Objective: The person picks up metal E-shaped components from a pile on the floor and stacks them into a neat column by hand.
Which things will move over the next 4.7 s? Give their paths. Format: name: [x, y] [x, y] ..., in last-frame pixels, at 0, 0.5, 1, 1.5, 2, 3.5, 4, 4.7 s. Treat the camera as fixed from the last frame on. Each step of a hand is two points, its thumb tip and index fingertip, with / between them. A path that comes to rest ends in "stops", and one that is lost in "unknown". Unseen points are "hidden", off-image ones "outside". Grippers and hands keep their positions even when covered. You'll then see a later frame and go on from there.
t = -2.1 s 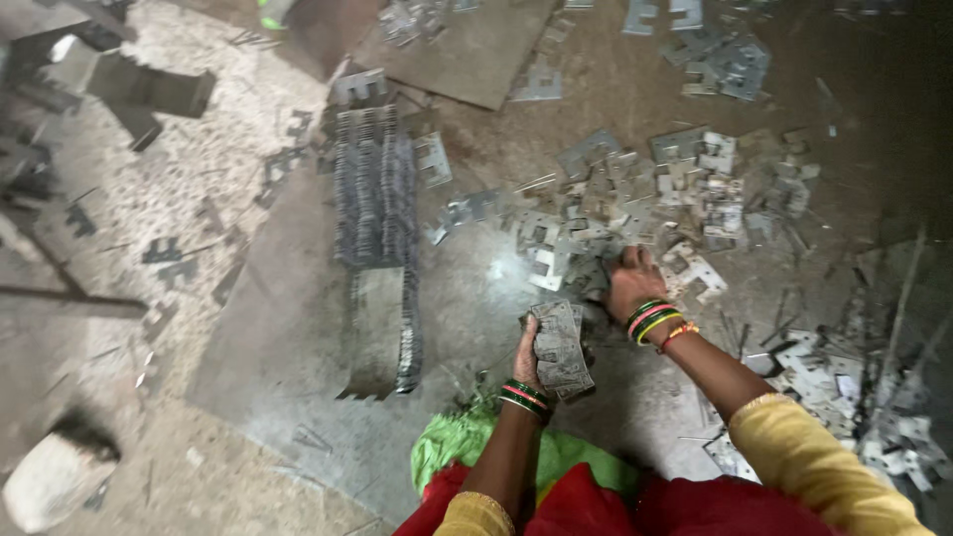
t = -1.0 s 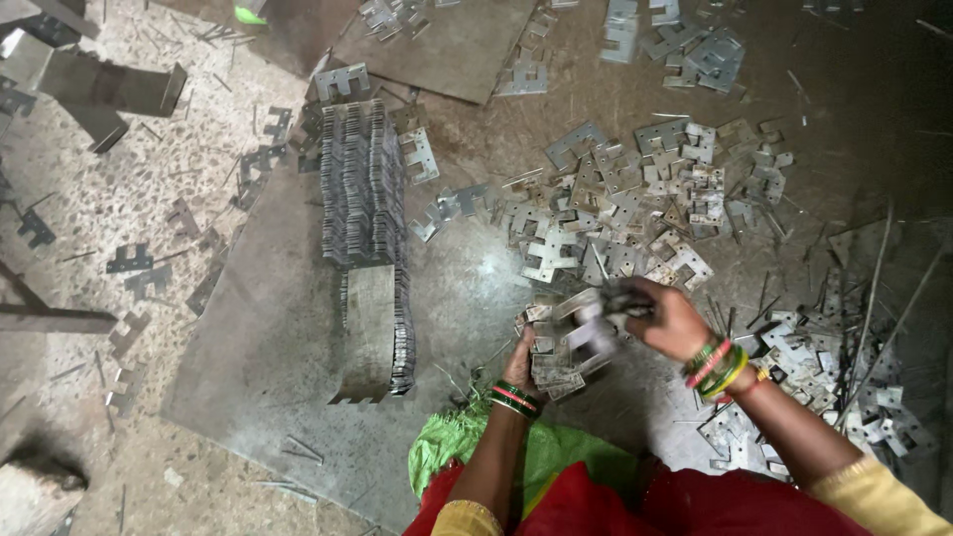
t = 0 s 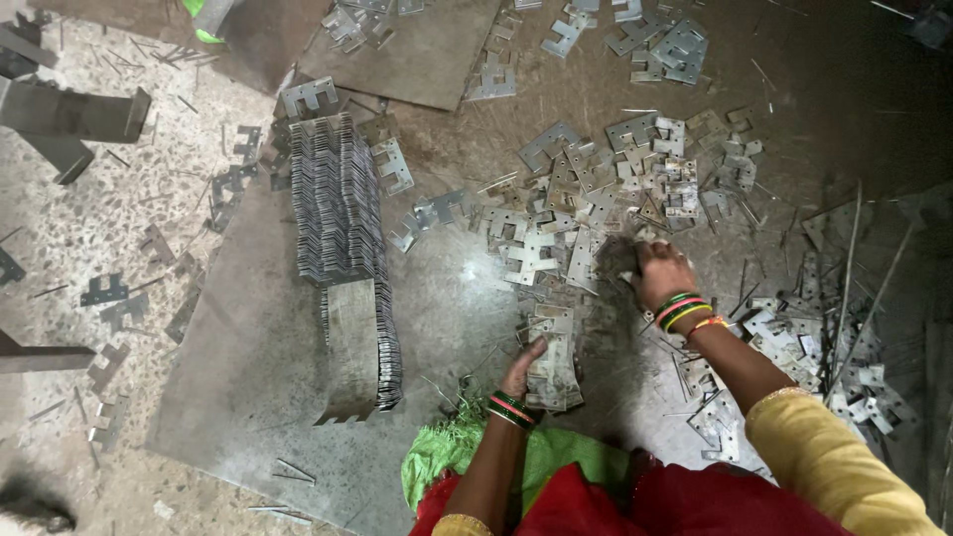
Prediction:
dark metal E-plate: [622, 261] [652, 284] [588, 304] hidden hidden hidden hidden hidden
right hand: [633, 277]/[641, 247] [677, 270]/[667, 255] [609, 324]/[580, 303] [654, 279]/[648, 266] [639, 309]/[637, 289] [667, 326]/[662, 308] [669, 274]/[684, 251] [616, 293]/[637, 281]

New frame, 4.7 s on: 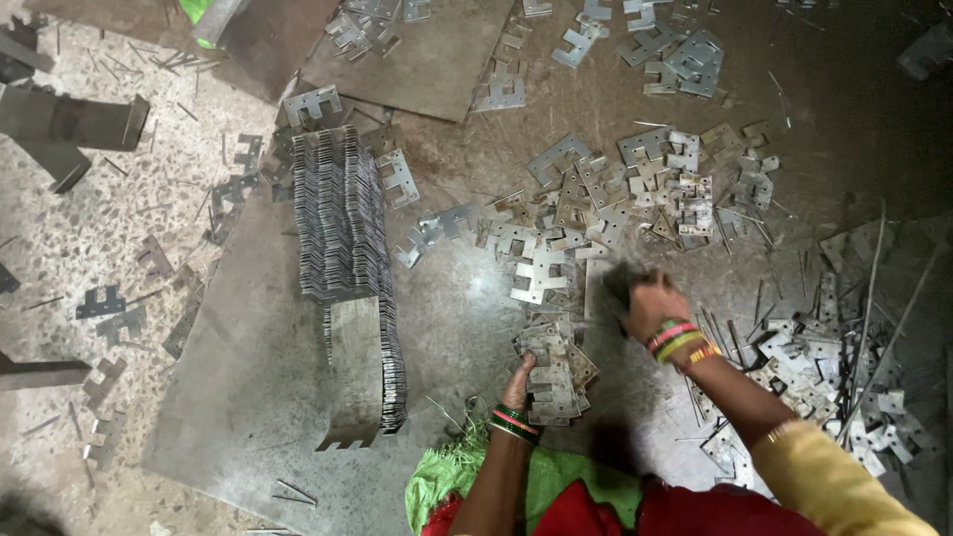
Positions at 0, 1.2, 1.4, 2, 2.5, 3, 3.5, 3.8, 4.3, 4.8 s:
thick bundle of metal E-plates: [555, 369] [552, 363] [552, 371] [545, 363] [542, 361] [516, 361] [402, 335] [403, 403] [390, 403] [381, 378]
left hand: [529, 354]/[540, 354] [523, 350]/[546, 349] [525, 354]/[548, 357] [520, 349]/[542, 347] [512, 342]/[532, 337] [479, 345]/[511, 331] [410, 345]/[403, 307] [416, 414]/[397, 351] [412, 393]/[380, 329] [386, 415]/[329, 340]
right hand: [620, 312]/[641, 299] [631, 317]/[620, 289] [620, 227]/[626, 207] [553, 230]/[589, 217] [628, 268]/[639, 260] [531, 367]/[491, 366] [446, 353]/[446, 280] [404, 423]/[390, 348] [419, 407]/[393, 352] [419, 394]/[400, 338]

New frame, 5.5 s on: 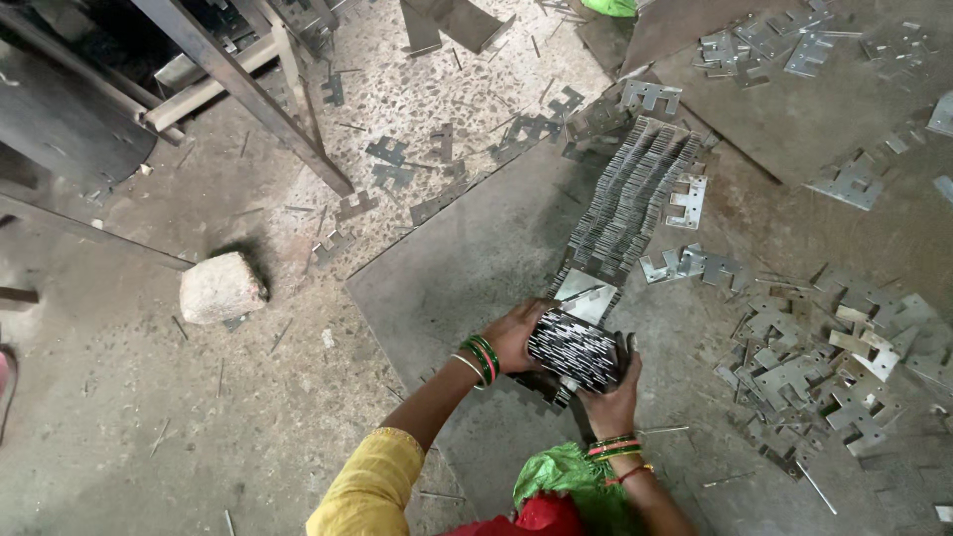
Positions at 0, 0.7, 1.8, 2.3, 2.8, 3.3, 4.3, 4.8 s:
thick bundle of metal E-plates: [575, 350] [582, 297] [578, 295] [593, 281] stops
thin bundle of metal E-plates: hidden hidden hidden hidden [709, 382] [707, 386] [698, 394] [705, 407]
left hand: [552, 366]/[560, 296] [565, 327]/[553, 245] [553, 317]/[546, 247] [658, 338]/[676, 291] [727, 389]/[733, 389] [716, 361]/[729, 374] [719, 383]/[707, 364] [725, 405]/[725, 386]
right hand: [566, 378]/[622, 340] [574, 329]/[635, 284] [567, 337]/[639, 296] [823, 429]/[851, 400] [814, 440]/[827, 425] [815, 393]/[797, 360] [773, 432]/[810, 425] [787, 444]/[826, 433]

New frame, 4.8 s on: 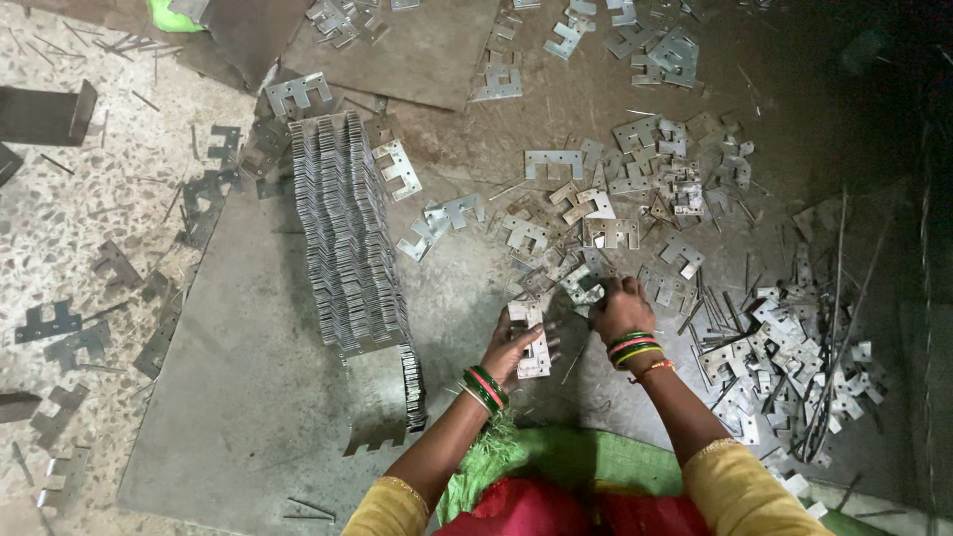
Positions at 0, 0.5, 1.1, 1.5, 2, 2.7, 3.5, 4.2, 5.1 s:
thin bundle of metal E-plates: [529, 338] [526, 345] [526, 350] [524, 344] [524, 341] [530, 346] [530, 346] [531, 353] [494, 344]
left hand: [538, 327]/[529, 306] [510, 306]/[542, 320] [525, 316]/[533, 309] [520, 313]/[530, 309] [513, 306]/[520, 303] [531, 315]/[533, 300] [517, 308]/[532, 311] [524, 318]/[544, 326] [480, 317]/[495, 317]
right hand: [595, 308]/[609, 281] [587, 293]/[581, 267] [606, 301]/[611, 285] [586, 316]/[586, 300] [597, 320]/[630, 293] [605, 336]/[625, 290] [610, 328]/[631, 296] [666, 297]/[663, 271] [553, 333]/[548, 306]

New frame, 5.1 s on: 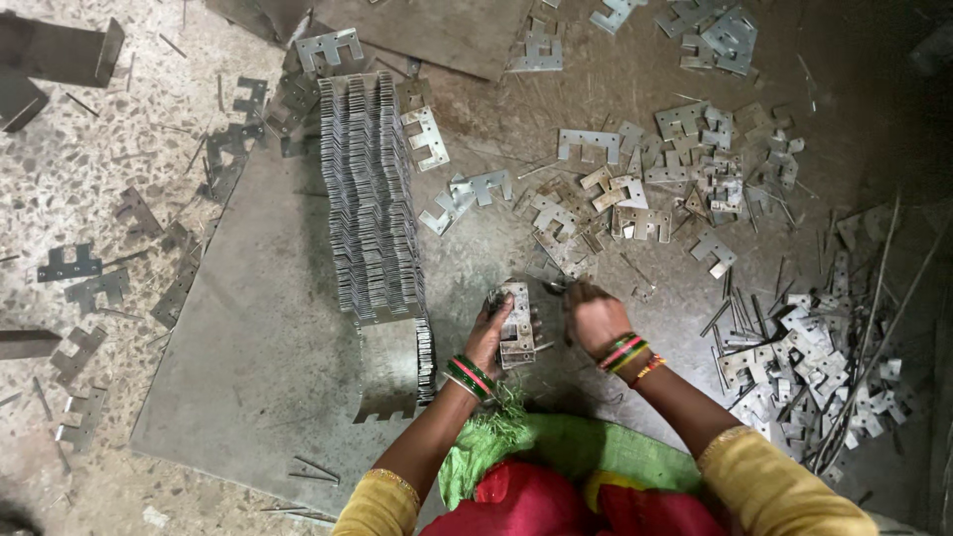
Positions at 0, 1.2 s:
shiny metal E-plate: [555, 217] [529, 224]
right hand: [577, 319]/[574, 292] [551, 242]/[553, 209]

